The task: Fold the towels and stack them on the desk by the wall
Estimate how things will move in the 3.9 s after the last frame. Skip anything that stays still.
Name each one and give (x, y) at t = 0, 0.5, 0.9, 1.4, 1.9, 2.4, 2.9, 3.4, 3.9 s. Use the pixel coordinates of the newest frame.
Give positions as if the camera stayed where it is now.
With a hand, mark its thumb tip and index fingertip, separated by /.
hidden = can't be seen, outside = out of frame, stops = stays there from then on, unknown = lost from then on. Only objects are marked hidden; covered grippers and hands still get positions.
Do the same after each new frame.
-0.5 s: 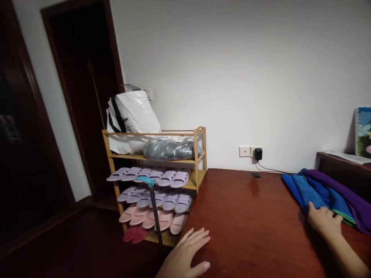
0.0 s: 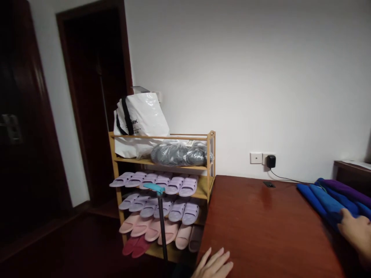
stained lighter blue towel with white tag: (330, 205) (288, 206) (266, 247) (259, 268) outside outside outside outside outside
right hand: (335, 217)/(338, 215) (296, 232)/(284, 219) (275, 275)/(270, 244) outside/(268, 277) outside outside/(249, 252) outside outside outside

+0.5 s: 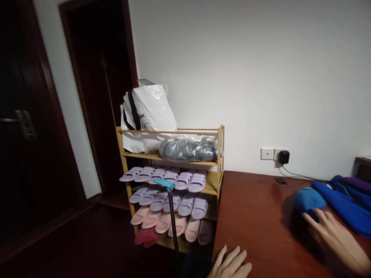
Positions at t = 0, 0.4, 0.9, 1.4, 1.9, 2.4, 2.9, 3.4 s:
stained lighter blue towel with white tag: (310, 205) (289, 247) (286, 270) outside outside outside outside outside
right hand: (320, 232)/(305, 218) (301, 277)/(293, 244) outside outside outside/(277, 255) outside outside outside

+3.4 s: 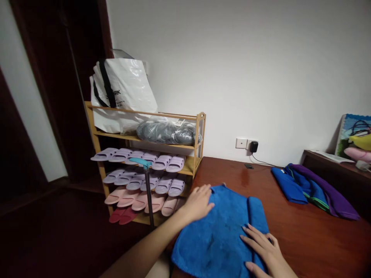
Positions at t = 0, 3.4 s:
stained lighter blue towel with white tag: (223, 233) (258, 231)
left hand: (214, 207)/(214, 193) (206, 218)/(210, 202)
right hand: (247, 265)/(239, 238) (306, 215)/(307, 202)

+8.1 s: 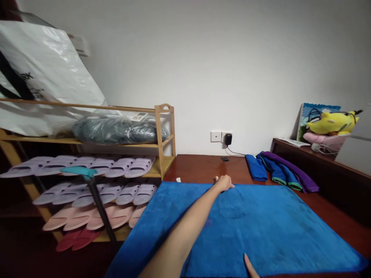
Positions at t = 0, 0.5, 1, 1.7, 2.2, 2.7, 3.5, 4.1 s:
stained lighter blue towel with white tag: (232, 228) (220, 223) (209, 190) (190, 179) (167, 213) (183, 255) (201, 236) (200, 234)
left hand: (234, 183)/(231, 180) (223, 159)/(219, 161) unknown

